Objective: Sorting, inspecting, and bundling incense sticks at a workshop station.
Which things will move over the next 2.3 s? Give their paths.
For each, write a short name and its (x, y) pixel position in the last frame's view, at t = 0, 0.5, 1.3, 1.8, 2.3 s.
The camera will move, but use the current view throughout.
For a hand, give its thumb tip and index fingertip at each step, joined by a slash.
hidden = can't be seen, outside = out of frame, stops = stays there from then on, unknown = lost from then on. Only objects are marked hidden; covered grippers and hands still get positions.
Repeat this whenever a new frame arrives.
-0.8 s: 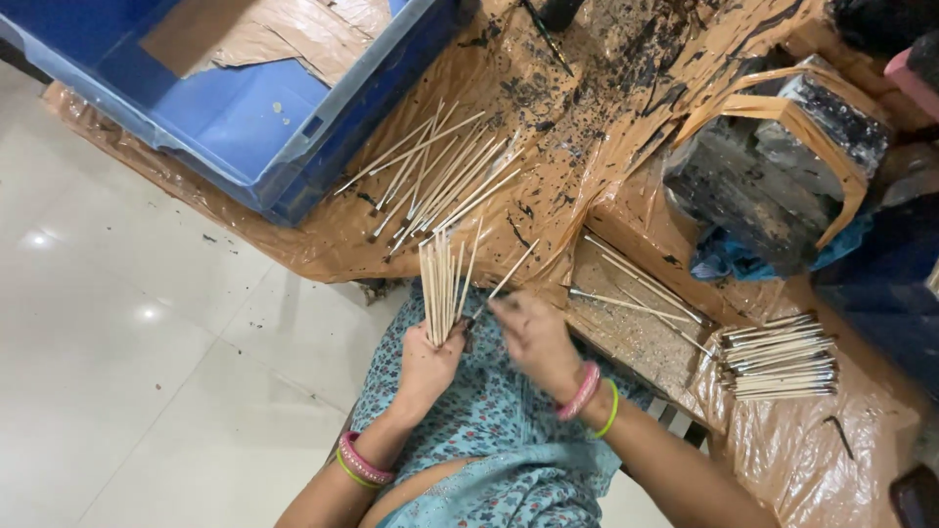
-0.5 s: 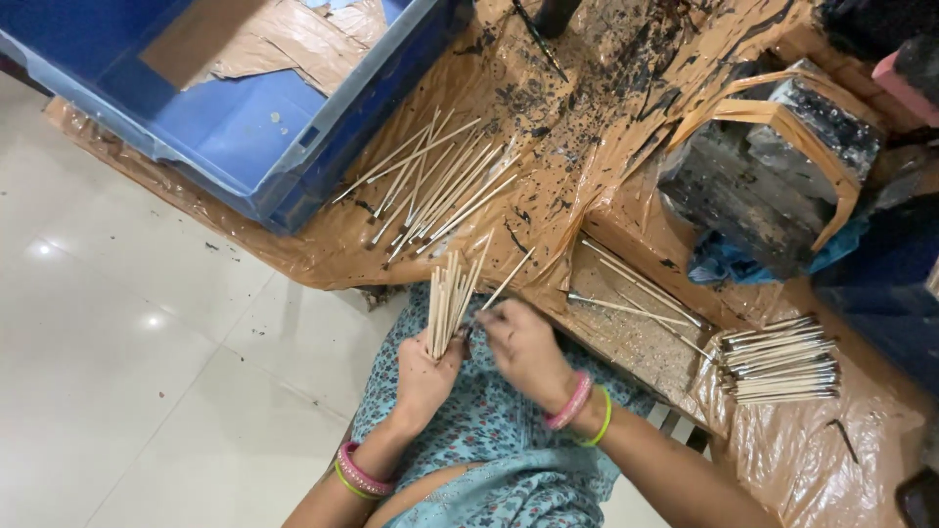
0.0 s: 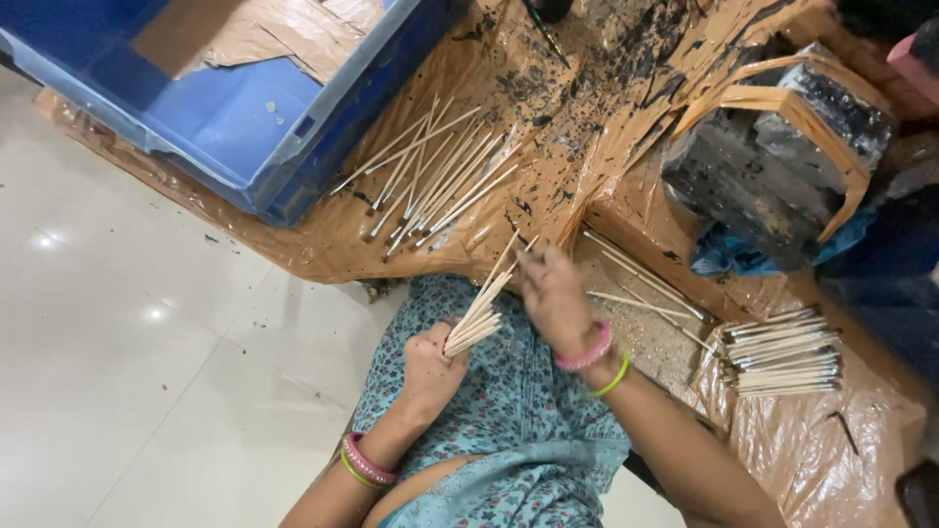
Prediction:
bundle of wooden sticks: (474, 320) (452, 282) (536, 260) (448, 262) (376, 192)
small black blade: (492, 315) (502, 317) (646, 308) (585, 265) (572, 225)
single dark-tipped wooden stick: (518, 269) (527, 265) (594, 311) (527, 275) (461, 182)
left hand: (465, 334)/(462, 331) (470, 314)/(472, 319) (531, 311)/(537, 317) (456, 290)/(465, 277) (383, 233)/(382, 236)
right hand: (516, 287)/(507, 266) (514, 332)/(507, 307) (650, 313)/(649, 295) (587, 267)/(583, 248) (571, 227)/(567, 211)

